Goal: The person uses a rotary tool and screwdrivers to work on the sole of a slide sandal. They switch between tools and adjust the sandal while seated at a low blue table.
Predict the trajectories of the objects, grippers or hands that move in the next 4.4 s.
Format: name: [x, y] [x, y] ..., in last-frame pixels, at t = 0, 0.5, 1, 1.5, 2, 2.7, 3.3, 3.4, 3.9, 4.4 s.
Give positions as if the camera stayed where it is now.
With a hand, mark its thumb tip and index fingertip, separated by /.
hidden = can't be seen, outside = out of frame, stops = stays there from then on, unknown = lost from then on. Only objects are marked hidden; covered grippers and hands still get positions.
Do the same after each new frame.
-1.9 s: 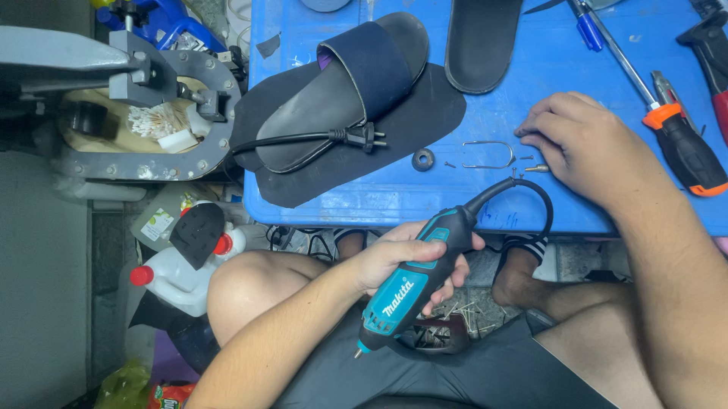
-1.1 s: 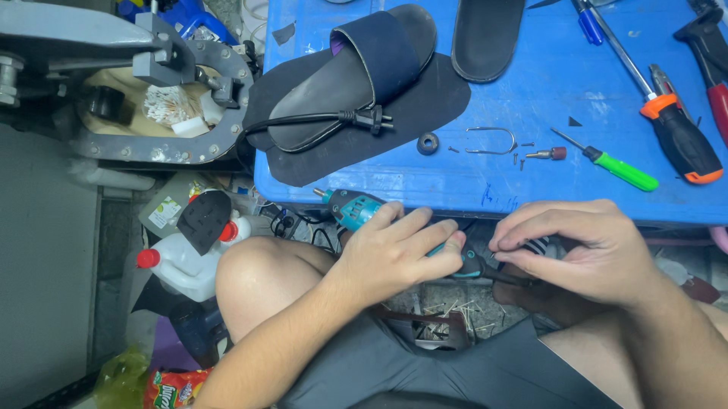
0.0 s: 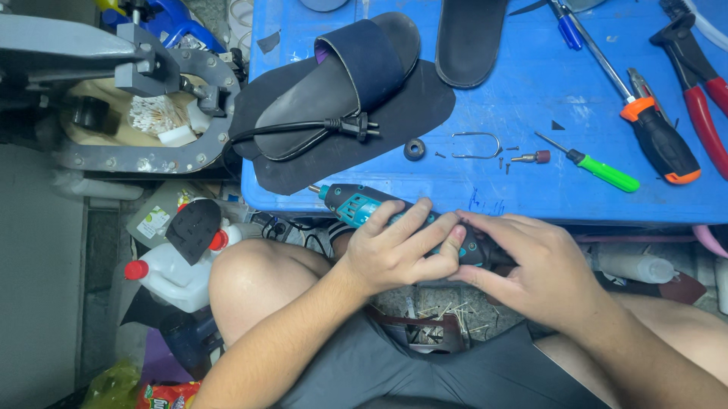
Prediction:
teal and black Makita rotary tool: [398, 224] [439, 275] [432, 266] [411, 265] [411, 262] [416, 256] [426, 253] stops
small green-handled screwdriver: [594, 167] [594, 167] [594, 167] [535, 248] [516, 271] [504, 281] [495, 289] [494, 290] [486, 307] [485, 303]
left hand: [454, 239]/[449, 238] [451, 307]/[447, 242] [463, 286]/[448, 240] [457, 260]/[444, 232] [456, 261]/[433, 227] [459, 263]/[427, 233] [458, 264]/[423, 243] [455, 262]/[422, 238] [449, 267]/[424, 222] [447, 265]/[424, 217]
right hand: [459, 276]/[467, 215] [465, 302]/[450, 250] [581, 186]/[580, 160] [541, 251]/[538, 232] [509, 292]/[502, 262] [494, 304]/[490, 269] [494, 300]/[503, 283] [494, 301]/[506, 285] [489, 291]/[470, 300] [486, 287]/[465, 286]

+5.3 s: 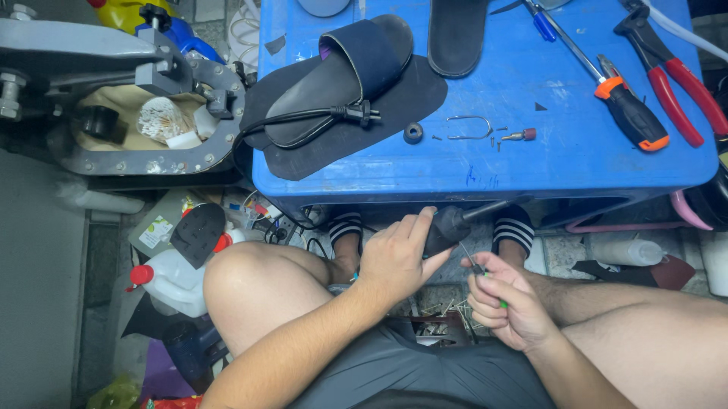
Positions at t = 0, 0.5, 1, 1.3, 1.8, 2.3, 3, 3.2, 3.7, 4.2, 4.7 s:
small green-handled screwdriver: [483, 277] [483, 269] [474, 265] [473, 266] [487, 264] [477, 262] [486, 267] [475, 270] [480, 285] [481, 280] [481, 279]
right hand: [479, 277]/[462, 264] [478, 265]/[471, 251] [469, 268]/[453, 261] [470, 270]/[461, 255] [481, 265]/[481, 252] [480, 264]/[475, 250] [479, 261]/[471, 249] [475, 265]/[458, 260] [476, 268]/[453, 264] [481, 268]/[459, 259] [482, 268]/[459, 268]

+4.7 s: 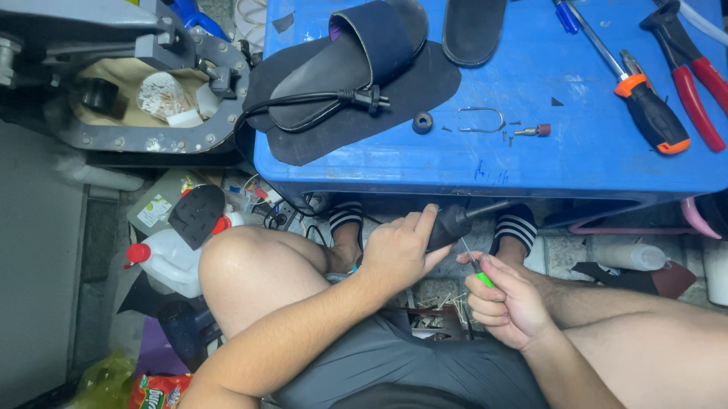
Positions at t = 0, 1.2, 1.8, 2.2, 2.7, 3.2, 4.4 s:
teal and black Makita rotary tool: [439, 229] [434, 231] [413, 266] [441, 201] [429, 172] [417, 182] [423, 166]
small green-handled screwdriver: [481, 275] [479, 269] [502, 278] [590, 205] [535, 160] [518, 178] [529, 135]
left hand: [450, 250]/[432, 205] [444, 249]/[426, 204] [454, 276]/[433, 251] [474, 227]/[452, 180] [476, 192]/[461, 155] [472, 192]/[467, 155] [481, 199]/[475, 147]
right hand: [484, 264]/[460, 263] [470, 264]/[472, 246] [493, 283]/[511, 271] [596, 216]/[639, 188] [532, 171]/[544, 132] [513, 238]/[502, 188] [542, 130]/[531, 113]

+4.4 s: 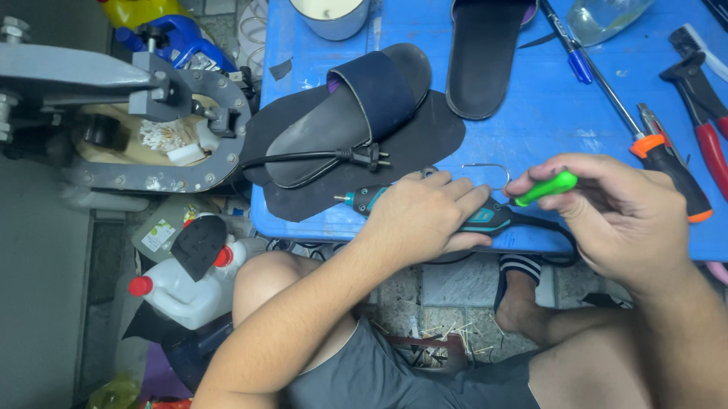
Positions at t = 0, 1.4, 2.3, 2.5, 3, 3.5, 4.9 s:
small green-handled screwdriver: [537, 191] [539, 181] [522, 194] [521, 186] [528, 185] [522, 197] [529, 184]
right hand: [551, 187]/[540, 168] [530, 179]/[567, 155] [528, 199]/[543, 164] [511, 195]/[546, 168] [531, 194]/[555, 163] [529, 200]/[519, 181] [529, 187]/[535, 155]

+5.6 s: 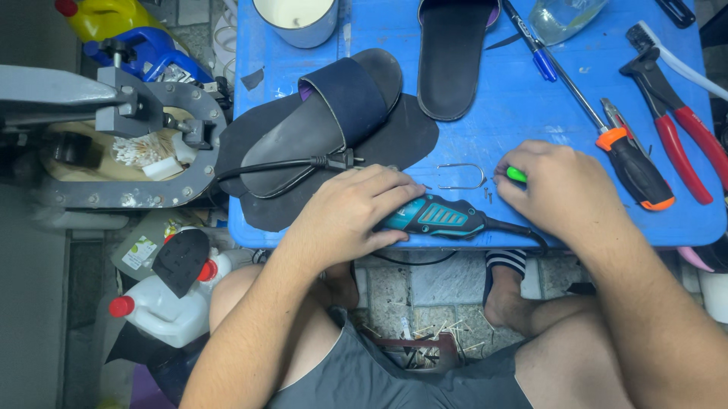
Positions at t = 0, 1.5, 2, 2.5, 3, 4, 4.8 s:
teal and black Makita rotary tool: [407, 214] [431, 206] [438, 203] stops
small green-handled screwdriver: [515, 175] [508, 159] [500, 216] [495, 237] [492, 247] [518, 180] [512, 182]
left hand: [399, 239]/[420, 191] [431, 237]/[442, 181] [450, 231]/[448, 172] stops
right hand: [498, 181]/[505, 171] [500, 167]/[505, 155] [479, 216]/[467, 198] [476, 224]/[474, 208] [478, 238]/[468, 217] [515, 184]/[512, 160] [502, 194]/[495, 158]

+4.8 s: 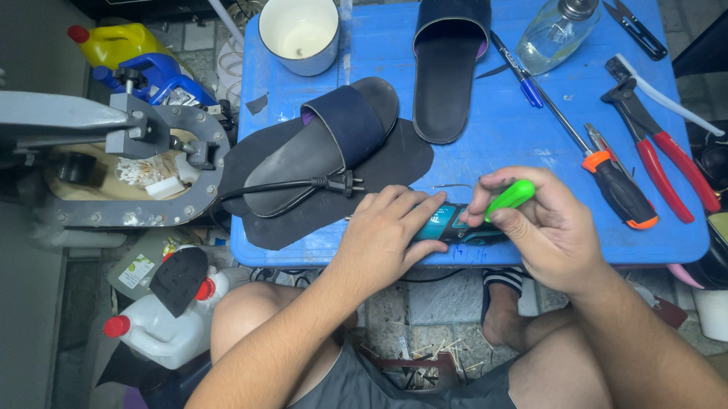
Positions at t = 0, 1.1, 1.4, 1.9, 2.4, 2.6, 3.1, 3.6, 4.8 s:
small green-handled screwdriver: [504, 202] [488, 213] [489, 205] [498, 195] [488, 204] [492, 203] [496, 197] [488, 207] [484, 201]
left hand: [445, 252]/[440, 192] [449, 251]/[469, 218] [459, 253]/[465, 215] stops
right hand: [495, 214]/[487, 180] [475, 230]/[513, 193] [479, 215]/[513, 182] [494, 206]/[514, 171] [502, 212]/[514, 185] [493, 208]/[529, 170] [496, 200]/[509, 168] [494, 214]/[515, 192] [486, 199]/[497, 168]

